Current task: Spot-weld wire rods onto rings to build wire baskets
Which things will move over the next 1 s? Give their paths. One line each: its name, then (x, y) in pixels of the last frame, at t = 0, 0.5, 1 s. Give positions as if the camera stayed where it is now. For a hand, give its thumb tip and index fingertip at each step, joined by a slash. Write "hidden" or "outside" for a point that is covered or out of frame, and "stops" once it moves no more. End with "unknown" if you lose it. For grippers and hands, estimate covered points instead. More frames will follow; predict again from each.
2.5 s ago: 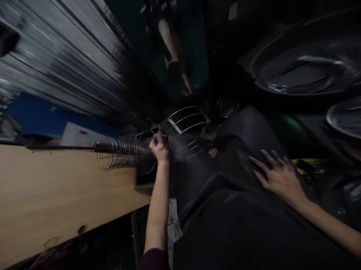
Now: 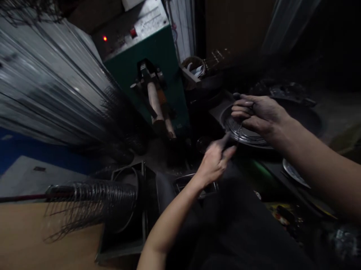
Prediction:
curved wire rod grid: (196, 185) (196, 185) (189, 182)
wire ring: (236, 124) (190, 144) (184, 158)
left hand: (236, 147)/(236, 140) (194, 142)/(200, 145) (190, 186)/(175, 169)
right hand: (235, 96)/(240, 96) (190, 158)/(193, 158) (180, 156)/(179, 158)

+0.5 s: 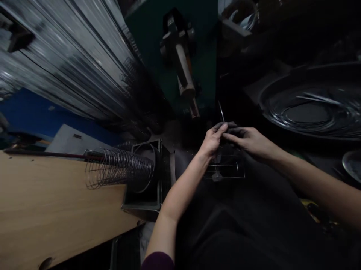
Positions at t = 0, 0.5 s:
curved wire rod grid: (226, 167) (213, 160)
wire ring: (222, 120) (208, 137)
left hand: (228, 117)/(235, 122) (209, 165)/(196, 146)
right hand: (220, 135)/(221, 137) (204, 134)/(203, 136)

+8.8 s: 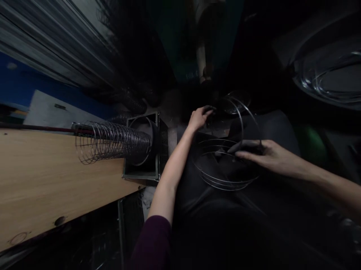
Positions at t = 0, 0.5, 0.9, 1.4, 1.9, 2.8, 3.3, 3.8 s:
curved wire rod grid: (226, 165) (226, 165) (228, 163) (232, 159) (217, 123) (215, 96) (216, 100) (212, 100)
wire ring: (244, 124) (238, 122) (244, 122) (238, 114) (221, 82) (220, 75) (224, 76) (212, 81)
left hand: (213, 112)/(216, 109) (216, 110)/(221, 107) (212, 168)/(222, 153) (217, 168)/(226, 157) (208, 125)/(198, 106) (204, 98)/(188, 70) (201, 96)/(185, 70) (194, 98)/(177, 77)
right hand: (233, 155)/(230, 156) (231, 149)/(229, 150) (235, 157)/(234, 156) (230, 132)/(232, 135) (208, 81)/(220, 83) (201, 58)/(213, 56) (220, 48)/(218, 49) (207, 52)/(212, 54)

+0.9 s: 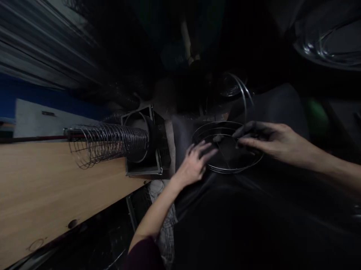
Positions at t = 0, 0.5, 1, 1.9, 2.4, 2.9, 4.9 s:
curved wire rod grid: (227, 148) (231, 142) (212, 107) (207, 76) (209, 81) (204, 82) hidden
wire ring: (240, 101) (232, 92) (210, 55) (209, 48) (214, 49) (201, 57) hidden
left hand: (210, 155)/(218, 138) (215, 154)/(224, 142) (201, 111)/(187, 90) (194, 80)/(171, 47) (191, 78)/(168, 48) (183, 82)/(159, 58) unknown
right hand: (232, 142)/(231, 140) (224, 115)/(228, 118) (195, 56)/(209, 57) (184, 28)/(199, 24) (206, 13)/(204, 13) (191, 20)/(197, 21) unknown

